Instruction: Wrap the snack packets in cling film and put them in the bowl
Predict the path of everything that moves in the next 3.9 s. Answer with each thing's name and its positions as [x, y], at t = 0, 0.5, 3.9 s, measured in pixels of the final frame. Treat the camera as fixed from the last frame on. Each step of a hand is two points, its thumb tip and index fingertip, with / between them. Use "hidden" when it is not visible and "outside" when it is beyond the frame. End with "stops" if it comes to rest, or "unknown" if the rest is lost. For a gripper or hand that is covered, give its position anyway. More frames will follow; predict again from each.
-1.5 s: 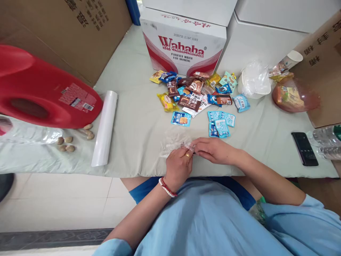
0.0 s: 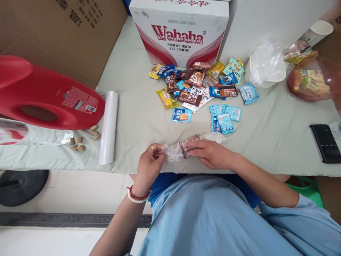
brown snack packet in cling film: [191, 146] [191, 144] [319, 68]
left hand: [166, 153]/[165, 152] [189, 150]/[200, 146] [167, 154]/[167, 151]
right hand: [199, 156]/[186, 157] [202, 149]/[192, 150] [262, 76]/[265, 81]

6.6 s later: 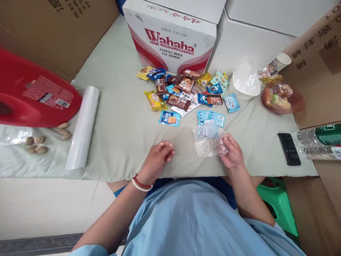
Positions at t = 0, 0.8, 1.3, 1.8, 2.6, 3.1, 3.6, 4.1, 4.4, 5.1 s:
clear cling film sheet: [208, 140] [205, 143] [199, 145] [189, 152] [181, 155] [183, 153] [185, 151] [181, 156] [176, 155] [174, 152]
left hand: [177, 144]/[172, 149] [193, 140]/[190, 146] [182, 140]/[176, 145] [157, 154]/[152, 160] [156, 139]/[160, 144] [167, 138]/[162, 140] [167, 142]/[160, 142] [152, 137]/[156, 142] [165, 136]/[162, 144] [141, 154]/[137, 146]
right hand: [222, 138]/[223, 139] [214, 146]/[213, 146] [221, 144]/[220, 144] [226, 145]/[226, 145] [178, 139]/[172, 141] [184, 135]/[179, 136] [191, 136]/[188, 130] [180, 139]/[176, 141] [181, 143]/[177, 145] [208, 160]/[202, 159]

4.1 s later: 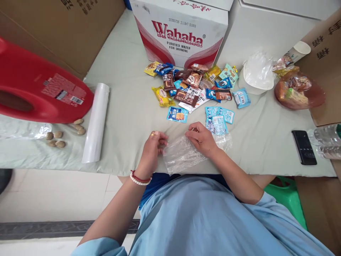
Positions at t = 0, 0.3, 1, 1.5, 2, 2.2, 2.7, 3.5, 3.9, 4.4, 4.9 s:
clear cling film sheet: [189, 152] [184, 151] [183, 148] [191, 151] [186, 150] stops
light brown snack packet: [199, 68] [199, 68] [199, 68] [199, 68] [199, 68] [199, 68] [199, 69] [215, 69] [226, 76] [229, 82] [233, 87]
left hand: [162, 133]/[165, 139] [174, 133]/[171, 140] [151, 149]/[147, 141] [166, 139]/[165, 139] [165, 136]/[163, 121] stops
right hand: [189, 135]/[185, 138] [190, 140]/[186, 142] [216, 157]/[211, 156] [230, 157]/[223, 156] [208, 149]/[202, 141] [213, 132]/[210, 135] [192, 87]/[193, 74] [218, 63]/[216, 67] [230, 73]/[229, 75] [235, 82]/[234, 83] [204, 90]/[205, 85]

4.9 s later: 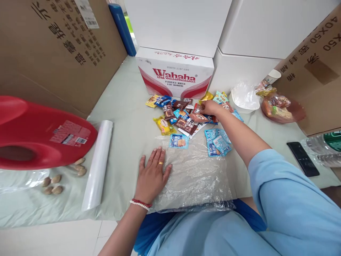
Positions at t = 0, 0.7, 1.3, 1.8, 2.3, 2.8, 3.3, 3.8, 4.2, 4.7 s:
red-edged snack packet: [199, 108] [195, 155] [186, 166] [181, 169] [181, 169] [181, 169] [181, 169] [181, 169] [181, 169] hidden
dark brown snack packet with white ends: [181, 105] [181, 105] [181, 105] [181, 105] [185, 103] [188, 165] [187, 168] [194, 157] [187, 168] [186, 169]
right hand: [200, 114]/[201, 109] [189, 150]/[190, 150] [189, 173]/[180, 164] [189, 147]/[186, 141] [190, 97]/[192, 97] [191, 159]/[182, 155] [187, 181]/[176, 161] [195, 158]/[194, 154] [188, 183]/[180, 167] [188, 176]/[179, 160]

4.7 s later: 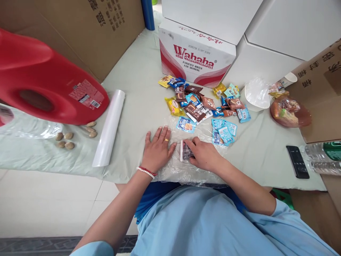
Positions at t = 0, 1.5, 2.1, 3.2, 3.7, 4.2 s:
clear cling film sheet: [192, 160] [193, 148] [193, 148] [186, 148] [192, 150] [199, 152]
left hand: [175, 143]/[172, 129] [167, 137]/[160, 141] [195, 158]/[198, 152] [141, 133]/[149, 132] [190, 144]/[189, 145] [199, 154]/[200, 152]
right hand: [191, 157]/[185, 141] [217, 147]/[216, 151] [198, 129]/[200, 118] [195, 163]/[180, 160] [190, 163]/[184, 158] [207, 148]/[208, 147]

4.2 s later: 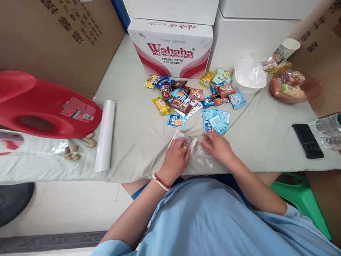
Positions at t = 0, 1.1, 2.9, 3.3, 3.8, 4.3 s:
clear cling film sheet: [192, 146] [181, 141] hidden [288, 76] stops
dark brown snack packet with white ends: [182, 142] [179, 140] hidden [288, 76] stops
clear cling film sheet: hidden hidden [252, 71] [234, 90] [252, 73] [258, 70]
left hand: [190, 148]/[192, 146] [181, 143]/[178, 139] [164, 157]/[165, 153] stops
right hand: [198, 141]/[201, 139] [181, 137]/[184, 137] [263, 75]/[260, 74] [232, 85]/[227, 82] [259, 72]/[256, 72] [272, 69]/[270, 69]

